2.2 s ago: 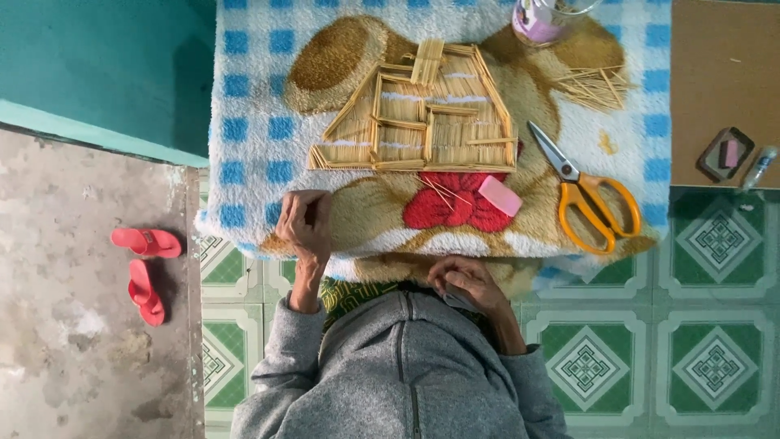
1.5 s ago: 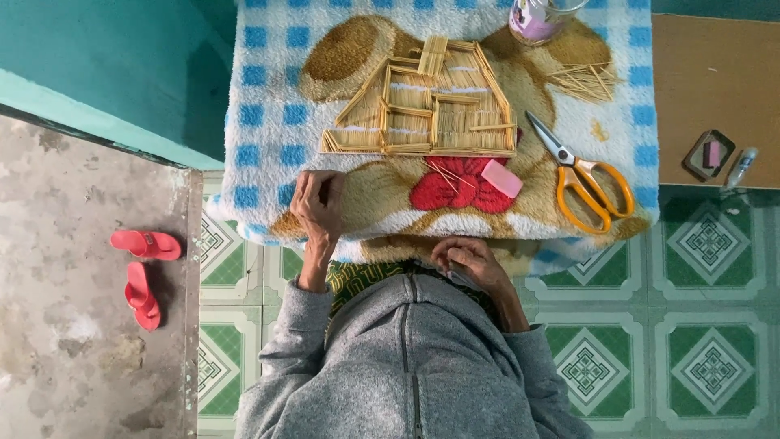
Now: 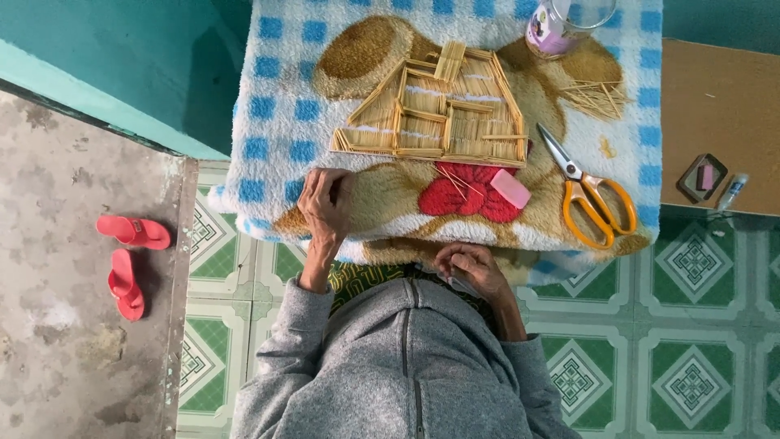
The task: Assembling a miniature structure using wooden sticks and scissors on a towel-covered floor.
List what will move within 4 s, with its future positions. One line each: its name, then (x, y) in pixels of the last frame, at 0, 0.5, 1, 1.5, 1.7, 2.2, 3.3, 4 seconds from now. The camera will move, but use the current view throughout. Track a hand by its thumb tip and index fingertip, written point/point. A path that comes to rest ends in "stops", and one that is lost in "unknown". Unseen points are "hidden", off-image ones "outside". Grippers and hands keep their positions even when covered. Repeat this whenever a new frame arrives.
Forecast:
right hand: (451, 256)/(436, 257) (452, 257)/(439, 257) (455, 258)/(440, 258) (454, 256)/(441, 257) (458, 263)/(441, 263) (495, 257)/(481, 240) (541, 209)/(546, 201) (662, 196)/(669, 192)

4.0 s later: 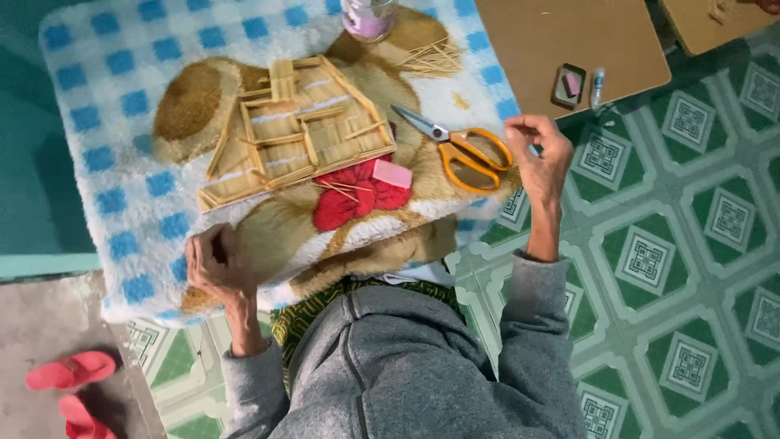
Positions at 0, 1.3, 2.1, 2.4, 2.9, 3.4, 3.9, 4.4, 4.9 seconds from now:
pink sanding block: (392, 173) (392, 173) (392, 173) (392, 173) (392, 173) (392, 173) (392, 173) (392, 173) (379, 208)
left hand: (220, 226)/(226, 228) (442, 269)/(434, 272) (357, 266)/(361, 258) (331, 246)/(333, 238) (330, 231)/(331, 223) (311, 258)/(314, 249) (323, 261)/(324, 252) (360, 242)/(358, 243) (361, 259)/(355, 243)
right hand: (504, 130)/(508, 124) (448, 276)/(455, 276) (347, 199)/(356, 186) (346, 199)/(353, 196) (360, 186)/(353, 184) (461, 59)/(448, 65) (442, 63)/(439, 65) (368, 245)/(373, 240) (382, 217)/(384, 204)

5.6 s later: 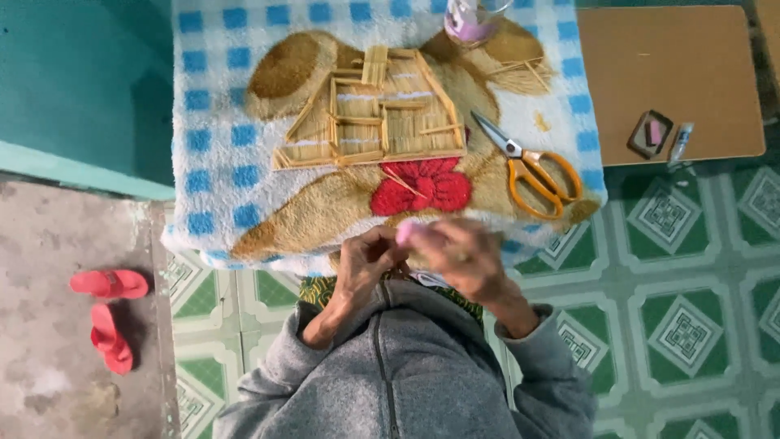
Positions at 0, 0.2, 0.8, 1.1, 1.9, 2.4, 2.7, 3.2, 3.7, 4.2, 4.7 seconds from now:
pink sanding block: (412, 234) (412, 239) (435, 202) (409, 229) (456, 177) (455, 177) (448, 175) (453, 177) stops
left hand: (407, 251)/(408, 242) (403, 247)/(409, 240) (404, 250)/(406, 234) (402, 249)/(405, 235) (383, 190)/(388, 190) (389, 188)/(397, 182) (390, 189)/(393, 186) stops
right hand: (439, 232)/(430, 231) (422, 232)/(418, 230) (439, 222)/(433, 212) (432, 240)/(427, 222) (465, 185)/(464, 180) (462, 187)/(461, 180) (456, 185)/(455, 178) (459, 186)/(464, 175) (524, 126)/(524, 128) (540, 78)/(536, 81) (527, 77)/(525, 81)

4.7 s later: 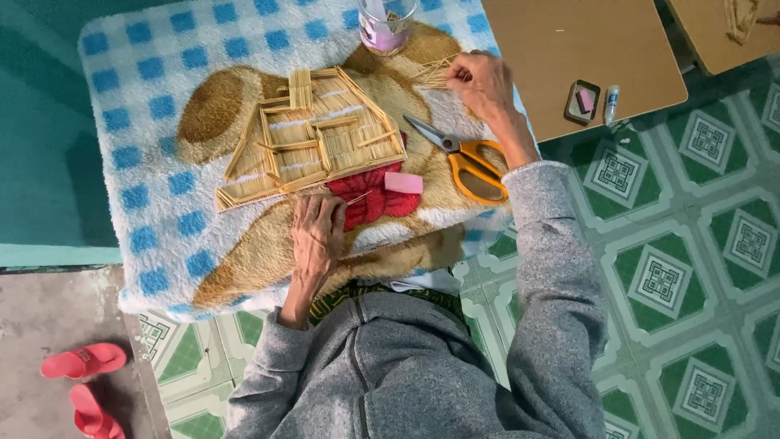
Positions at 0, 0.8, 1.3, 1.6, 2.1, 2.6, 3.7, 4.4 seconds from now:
pink sanding block: (403, 183) (403, 183) (398, 185) (392, 196) (363, 240) (362, 231) (376, 222) (355, 246)
thin wooden stick: hidden (365, 228) (330, 250) (333, 249) (356, 267) stops
left hand: (342, 204)/(339, 203) (359, 230)/(356, 220) (336, 254)/(339, 250) (345, 265)/(340, 247) (357, 285)/(355, 262) (358, 281)/(362, 274) stops
right hand: (451, 75)/(450, 79) (383, 223)/(377, 219) (392, 205)/(389, 199) (399, 204)/(397, 199) (377, 257)/(362, 248) (374, 252)/(360, 243) (391, 244)/(379, 233) (380, 252)/(364, 244)

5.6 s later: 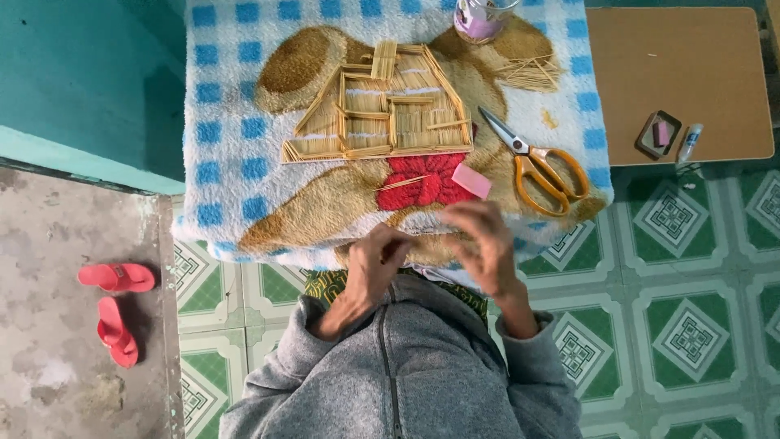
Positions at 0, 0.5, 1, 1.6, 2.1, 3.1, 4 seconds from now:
thin wooden stick: hidden (420, 237) (418, 248) (415, 252) (413, 252) (408, 250) (407, 250)
right hand: (444, 229)/(442, 214) (427, 243)/(427, 243) (426, 246)/(423, 246) (419, 249)/(418, 240) (412, 253)/(414, 243) stops

